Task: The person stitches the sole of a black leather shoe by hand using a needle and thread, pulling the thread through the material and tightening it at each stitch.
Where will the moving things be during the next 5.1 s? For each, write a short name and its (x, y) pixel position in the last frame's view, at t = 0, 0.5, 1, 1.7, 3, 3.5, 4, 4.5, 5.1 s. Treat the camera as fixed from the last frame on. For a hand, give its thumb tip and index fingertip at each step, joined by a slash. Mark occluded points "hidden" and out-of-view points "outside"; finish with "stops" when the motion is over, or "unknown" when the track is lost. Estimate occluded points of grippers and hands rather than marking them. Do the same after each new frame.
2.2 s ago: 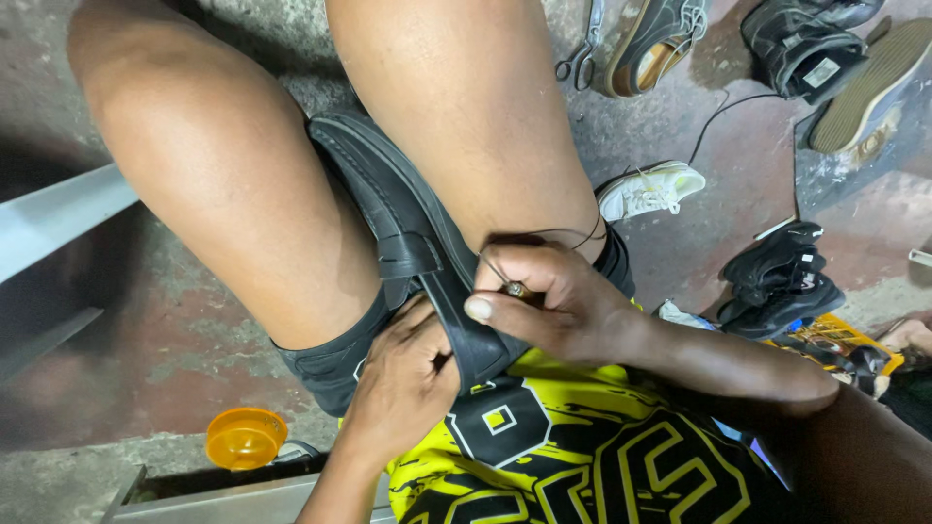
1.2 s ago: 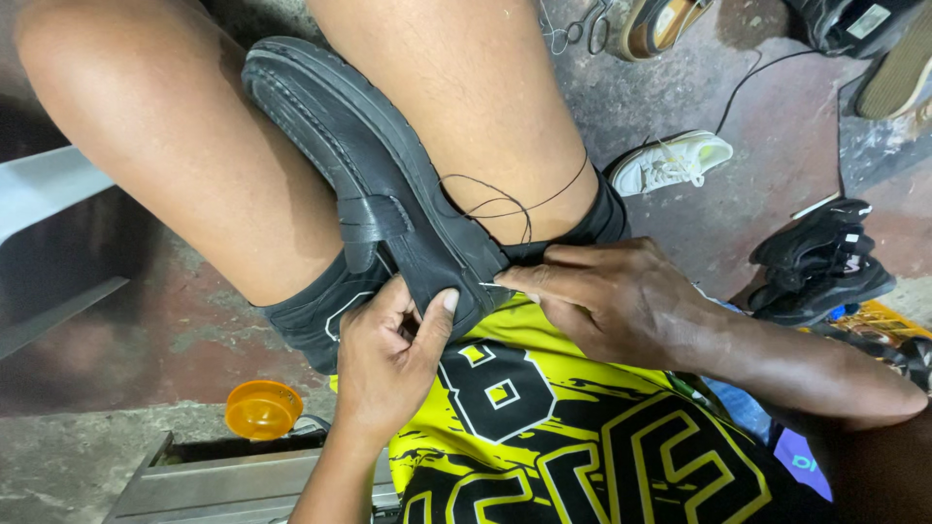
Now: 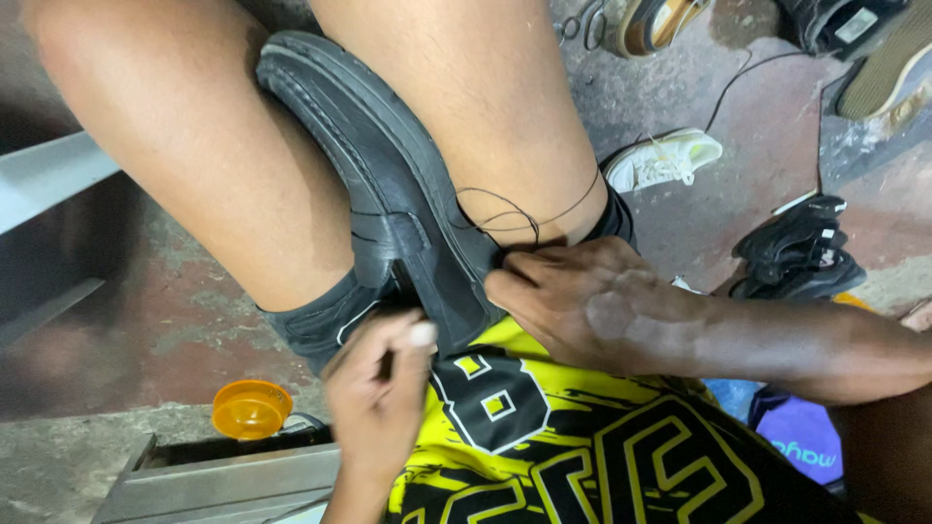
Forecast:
wooden-handled stitching awl: (504, 290) (506, 294) (505, 294) hidden (532, 306) (518, 329) (546, 307) (576, 284) (523, 296)
black thread: (521, 218) (525, 219) (519, 223) (519, 219) (522, 223) (562, 225) (550, 205) (551, 196) (555, 205)
left hand: (422, 328)/(418, 334) (449, 327)/(447, 314) (400, 312)/(419, 311) (434, 319)/(437, 306) (443, 323)/(434, 304) (523, 349)/(481, 242) (529, 349)/(453, 234) (424, 315)/(422, 285) (284, 345)/(272, 386)
right hand: (515, 315)/(518, 293) (520, 301)/(533, 289) (513, 308)/(530, 291) (529, 316)/(523, 292) (528, 306)/(519, 253) (505, 336)/(507, 315) (660, 196)/(645, 179) (560, 321)/(529, 257) (474, 345)/(481, 270)

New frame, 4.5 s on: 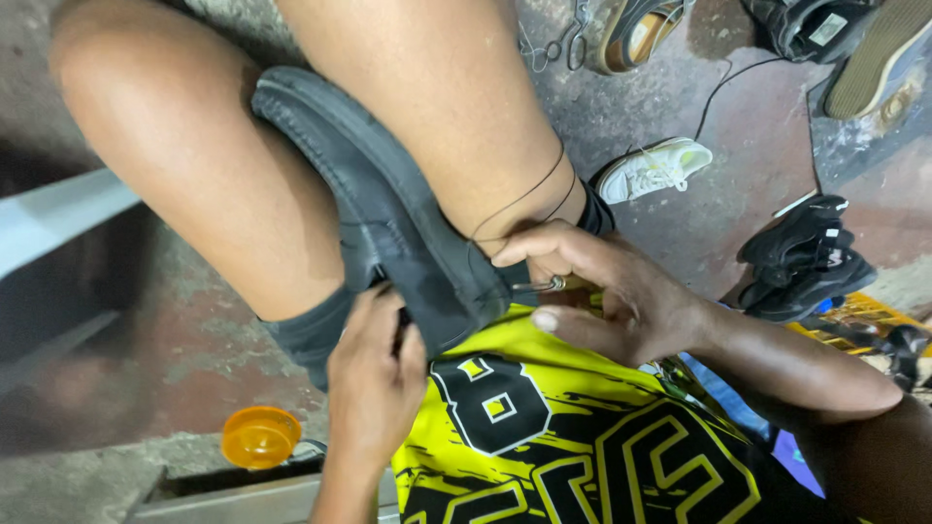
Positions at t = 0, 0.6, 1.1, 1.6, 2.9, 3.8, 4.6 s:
wooden-handled stitching awl: (553, 284) (508, 299) (515, 296) (522, 293) (545, 302) hidden (493, 291)
black thread: (530, 204) (539, 213) (521, 214) (518, 197) (544, 222) hidden (542, 225)
left hand: (415, 322)/(411, 294) (288, 358)/(278, 397) (420, 328)/(425, 297) (423, 314)/(394, 340) (437, 326)/(433, 295) (434, 328)/(440, 289) (449, 306)/(424, 330)
right hand: (540, 320)/(508, 261) (464, 349)/(466, 276) (558, 318)/(516, 233) (532, 304)/(535, 288) (554, 309)/(560, 304) (503, 258)/(510, 284) (537, 304)/(503, 281)

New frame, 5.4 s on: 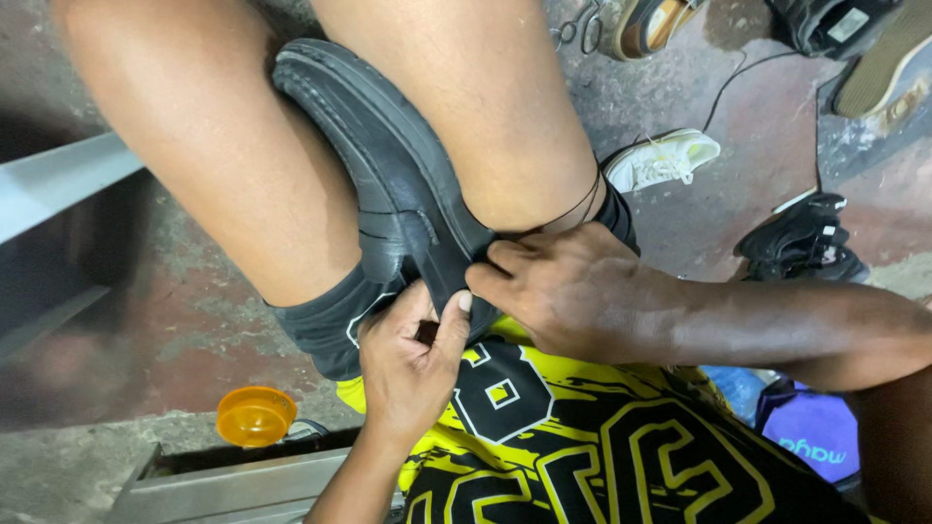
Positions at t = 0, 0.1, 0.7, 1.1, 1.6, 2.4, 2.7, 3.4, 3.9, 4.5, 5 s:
black leather loafer: (390, 182) (391, 193) (386, 192) (400, 192) (386, 206) (395, 195) (381, 199) (394, 193) (390, 189) stops
wooden-handled stitching awl: (517, 291) (520, 291) (534, 296) hidden hidden (557, 232) (563, 252) (531, 270) (536, 264) (554, 277) (550, 272)
black thread: (568, 215) (568, 215) (568, 215) (572, 219) (559, 217) (530, 231) (538, 224) (519, 236) (517, 240) (530, 236) (530, 236)
left hand: (466, 299)/(461, 294) (458, 305)/(452, 306) (289, 346)/(276, 329) (414, 334)/(407, 329) (422, 304)/(417, 294) (438, 314)/(441, 282) (374, 325)/(356, 304) (411, 300)/(409, 286) (431, 302)/(433, 281) (505, 331)/(492, 301) (501, 304)/(495, 290)
right hand: (522, 314)/(503, 289) (493, 305)/(487, 281) (705, 162)/(716, 104) (506, 338)/(517, 297) (524, 306)/(511, 288) (542, 277)/(600, 224) (544, 275)/(595, 241) (523, 283)/(511, 244) (524, 275)/(513, 255) (550, 320)/(549, 318) (538, 313)/(537, 311)

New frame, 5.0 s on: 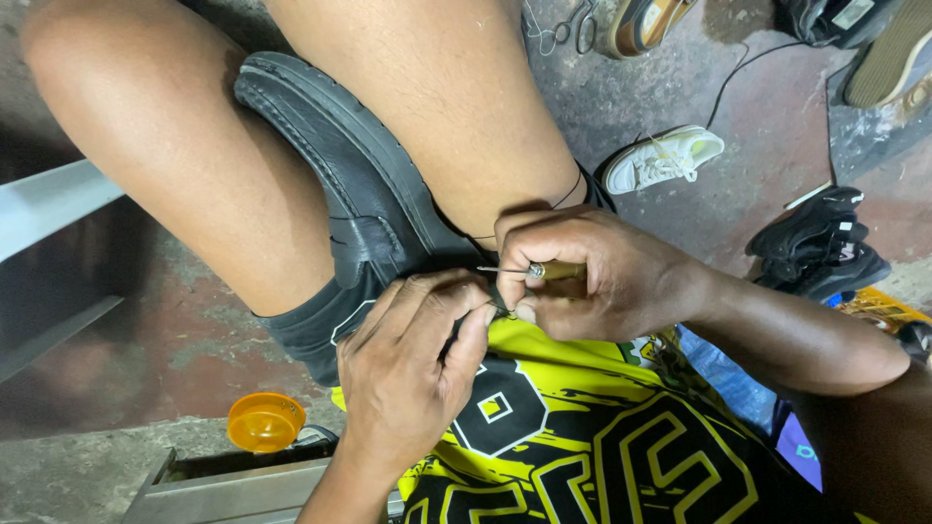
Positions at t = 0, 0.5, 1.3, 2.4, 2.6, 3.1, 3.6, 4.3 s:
black leather loafer: (367, 189) (365, 197) (373, 194) (398, 228) (404, 221) (405, 231) (408, 237) (398, 228)
wooden-handled stitching awl: (542, 271) (509, 295) hidden (553, 291) (546, 292) (559, 295) (563, 297) hidden
black thread: (492, 237) (520, 228) (536, 219) (532, 218) (544, 222) (545, 217) (527, 247) (557, 226)
left hand: (485, 305)/(476, 291) (400, 321)/(380, 271) (505, 337)/(425, 233) (461, 333)/(445, 354) (339, 352)/(323, 404) (442, 337)/(426, 290) (426, 318)/(412, 342) (450, 334)/(434, 351)
right hand: (525, 313)/(523, 311) (512, 306)/(521, 292) (717, 42)/(737, 16) (503, 360)/(493, 274) (491, 352)/(491, 272) (559, 358)/(529, 247) (543, 321)/(531, 269) (442, 319)/(487, 319)

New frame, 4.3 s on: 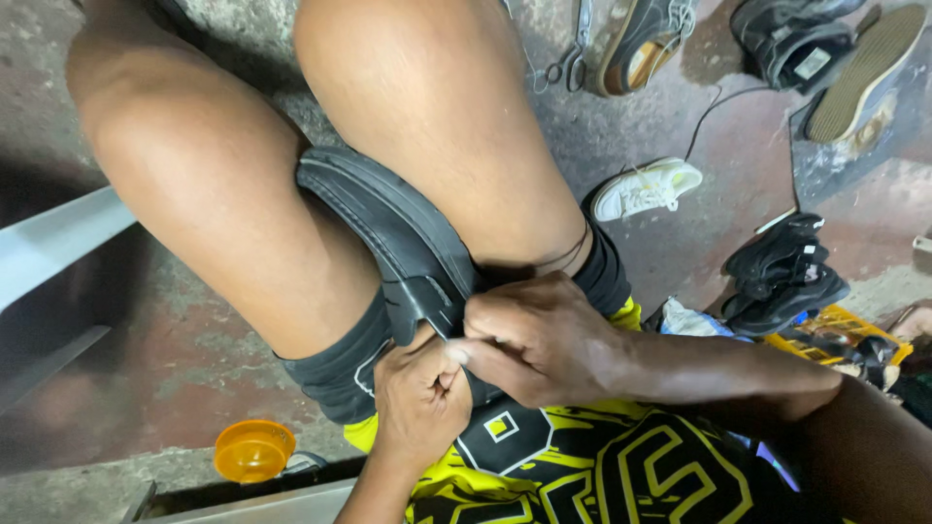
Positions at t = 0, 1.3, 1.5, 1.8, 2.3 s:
black thread: (561, 256) (502, 231) stops
left hand: (455, 358)/(441, 376) (467, 340)/(432, 361) (467, 338)/(437, 360) (468, 341)/(436, 357) (475, 339)/(441, 360)
right hand: (456, 347)/(499, 347) (557, 342)/(510, 308) (566, 352)/(516, 308) (562, 335)/(516, 306) (558, 351)/(517, 308)

